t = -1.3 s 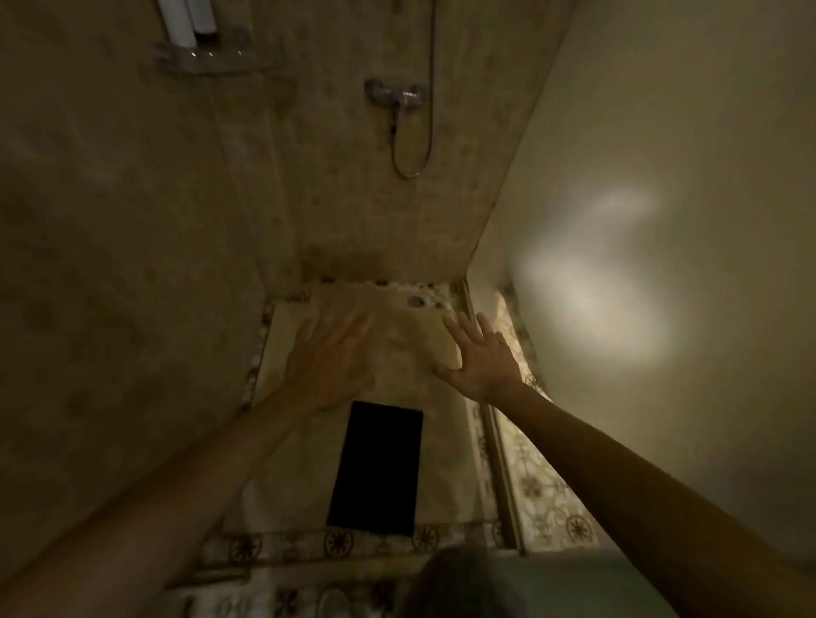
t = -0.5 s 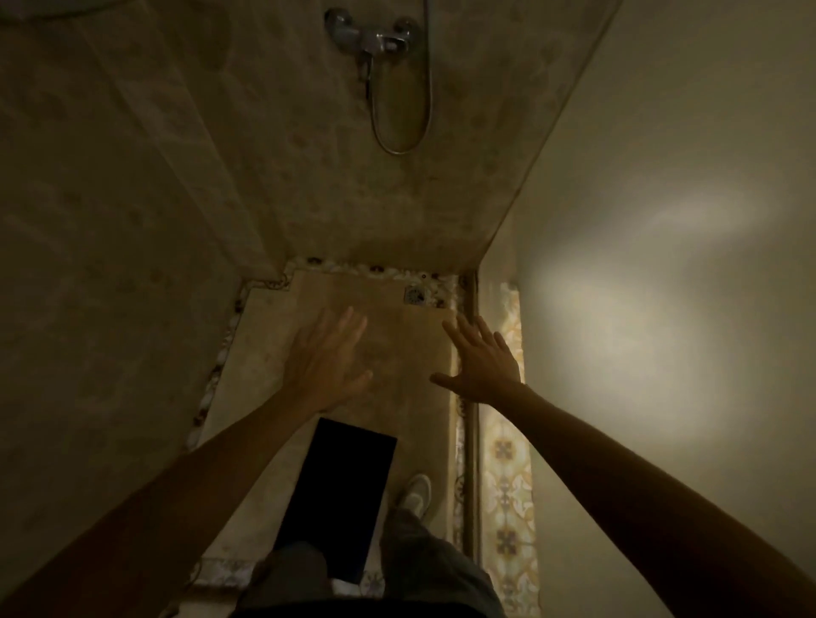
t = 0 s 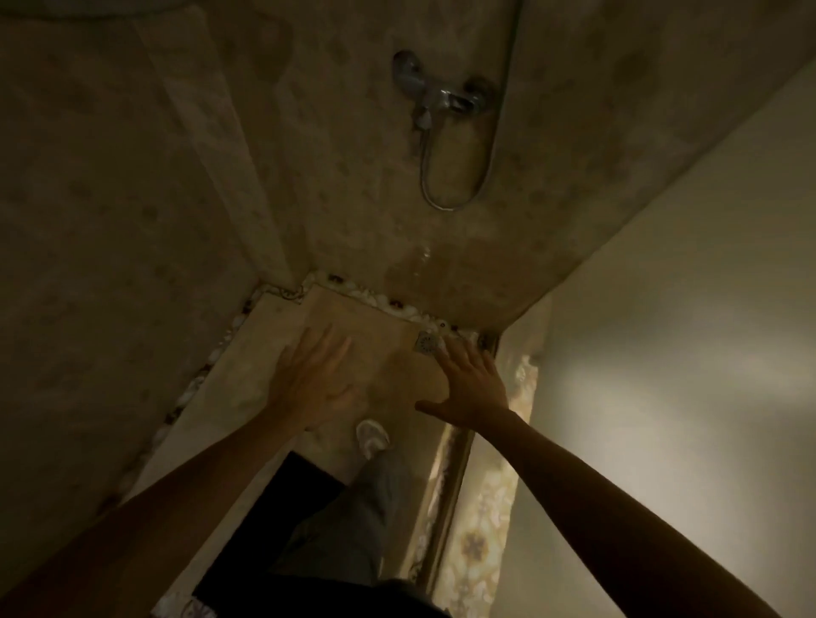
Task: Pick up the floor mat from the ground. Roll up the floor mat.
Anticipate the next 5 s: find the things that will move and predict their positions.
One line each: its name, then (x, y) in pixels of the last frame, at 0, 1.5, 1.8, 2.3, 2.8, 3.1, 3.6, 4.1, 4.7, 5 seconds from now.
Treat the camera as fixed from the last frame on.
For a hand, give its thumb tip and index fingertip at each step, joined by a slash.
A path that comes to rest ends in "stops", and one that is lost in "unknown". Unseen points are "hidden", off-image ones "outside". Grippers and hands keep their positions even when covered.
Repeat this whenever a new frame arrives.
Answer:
black rubber floor mat: (265, 529) (265, 529) (265, 529) (265, 529) (282, 548) (285, 544) (283, 549) (281, 552) stops
left hand: (356, 387)/(346, 336) (275, 493)/(250, 546) (329, 494)/(308, 534) (340, 489)/(322, 507) (339, 484)/(328, 489) (339, 487)/(326, 489) (333, 498)/(322, 501) (331, 498)/(317, 500) (329, 494)/(322, 504) (326, 497)/(323, 507)
right hand: (414, 400)/(435, 337) (252, 422)/(193, 440) (283, 447)/(241, 466) (300, 471)/(297, 483) (309, 464)/(306, 470) (305, 468)/(310, 475) (301, 470)/(304, 487) (300, 485)/(303, 492) stops

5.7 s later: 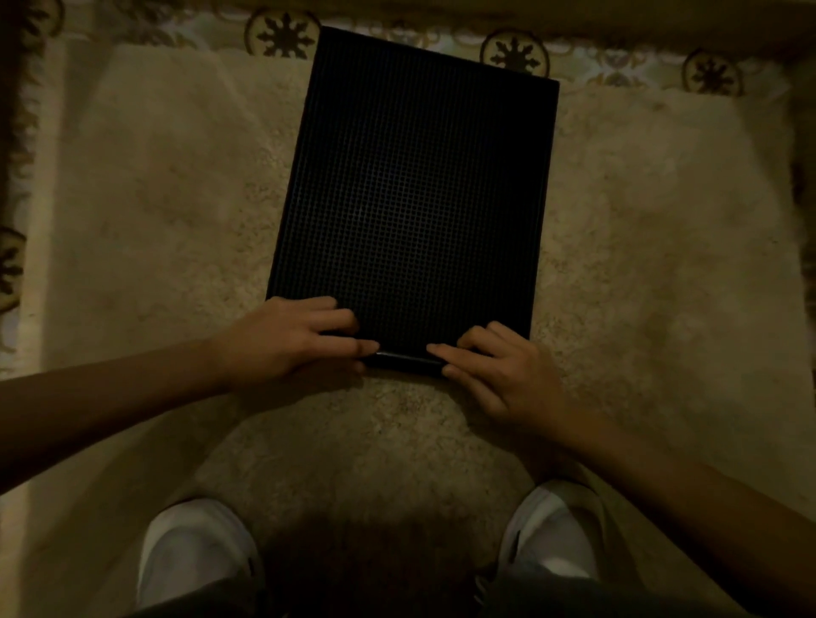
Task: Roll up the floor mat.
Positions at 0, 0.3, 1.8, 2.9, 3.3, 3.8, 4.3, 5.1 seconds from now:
black rubber floor mat: (417, 201) (418, 201) (421, 191) (423, 165) (426, 158) (428, 152) (430, 145) (430, 135)
left hand: (350, 353)/(377, 336) (364, 346)/(376, 332) (391, 293)/(387, 278) (410, 234)/(388, 235) (413, 210)/(390, 216) (414, 180)/(393, 193) (419, 161)/(398, 169) (421, 135)/(396, 131)
right hand: (452, 361)/(436, 337) (450, 352)/(439, 331) (431, 273)/(439, 289) (440, 214)/(446, 242) (441, 206)/(447, 232) (441, 184)/(450, 205) (443, 171)/(455, 189) (458, 110)/(460, 144)

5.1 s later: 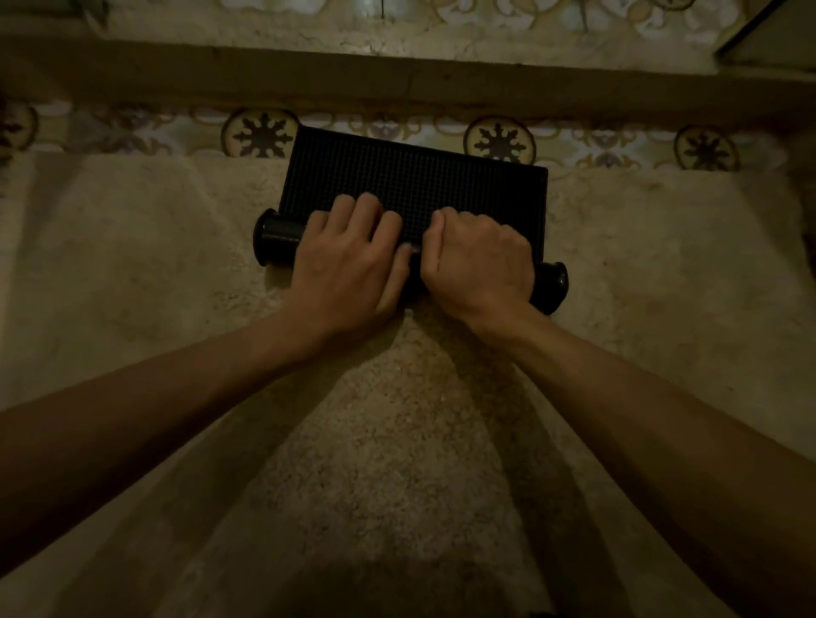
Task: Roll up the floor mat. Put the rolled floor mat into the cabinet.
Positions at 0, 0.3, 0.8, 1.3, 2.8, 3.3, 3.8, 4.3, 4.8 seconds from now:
black rubber floor mat: (413, 229) (418, 218) (419, 204) (422, 199) (429, 154) (425, 169) (420, 140) hidden hidden
left hand: (401, 239)/(374, 234) (415, 209)/(387, 221) (409, 191)/(386, 190) (418, 180)/(393, 174) (413, 179)/(414, 134) (384, 199)/(412, 136) (309, 204)/(354, 70) unknown
right hand: (439, 213)/(445, 241) (448, 210)/(462, 221) (443, 196)/(461, 208) (446, 181)/(466, 182) (425, 192)/(446, 139) (455, 214)/(450, 150) (502, 203)/(483, 79) unknown

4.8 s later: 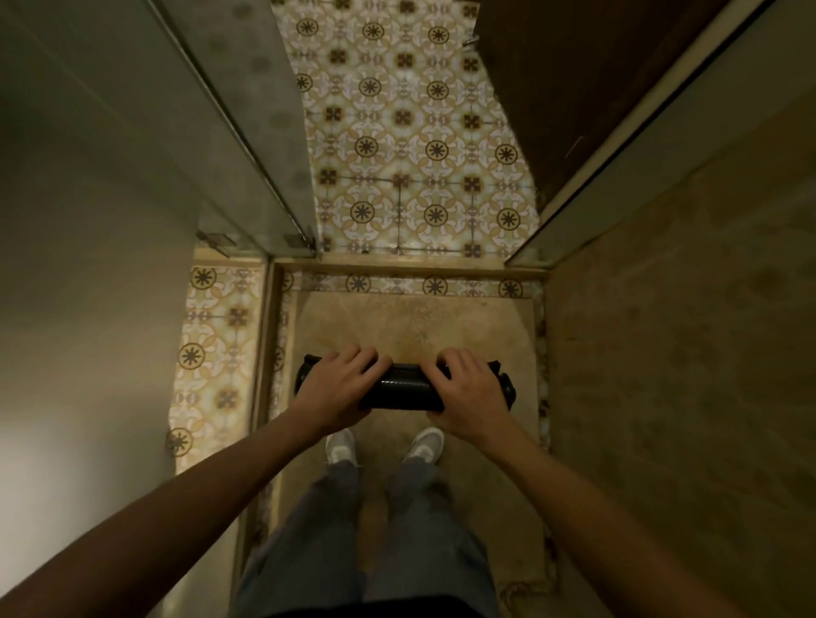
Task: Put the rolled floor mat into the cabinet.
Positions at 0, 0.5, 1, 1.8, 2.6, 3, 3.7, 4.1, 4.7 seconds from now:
black rubber floor mat: (404, 386) (432, 376) (424, 229) (406, 3) outside outside outside outside outside
left hand: (360, 411)/(378, 366) (387, 410)/(405, 359) (384, 263)/(400, 224) (379, 26)/outside outside outside outside outside outside
right hand: (432, 409)/(428, 367) (463, 412)/(458, 363) (454, 260)/(446, 223) (433, 27)/outside outside outside outside outside outside

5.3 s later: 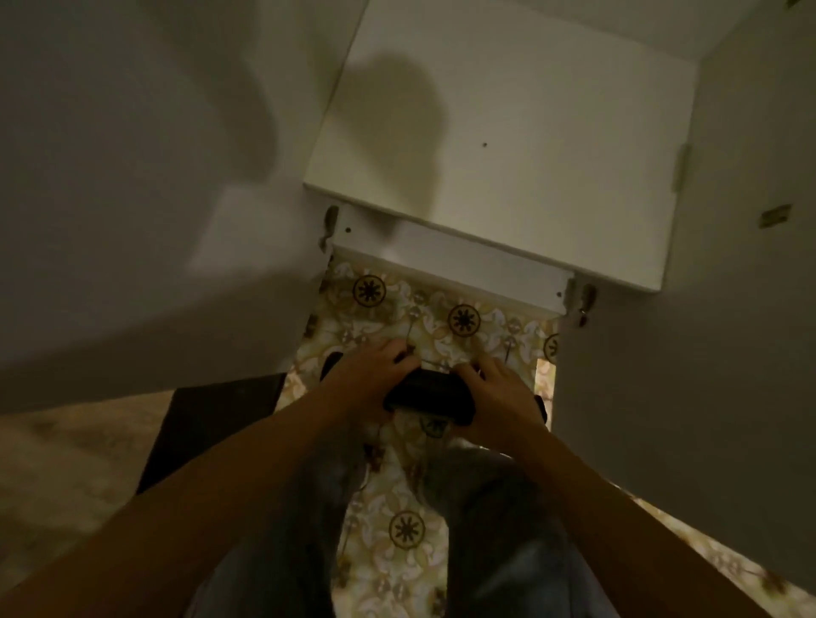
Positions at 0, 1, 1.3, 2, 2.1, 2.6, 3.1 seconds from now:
black rubber floor mat: (431, 392) (403, 262) (397, 254) (404, 240) stops
left hand: (390, 415)/(409, 369) (383, 276)/(396, 247) (375, 264)/(391, 236) (382, 249)/(390, 224) (383, 247)/(390, 219) (360, 231)/(380, 206) (371, 251)/(390, 212)
right hand: (451, 432)/(456, 379) (418, 282)/(417, 251) (410, 275)/(409, 243) (413, 253)/(422, 231) (417, 250)/(425, 228) (423, 250)/(424, 221) (419, 261)/(425, 222)

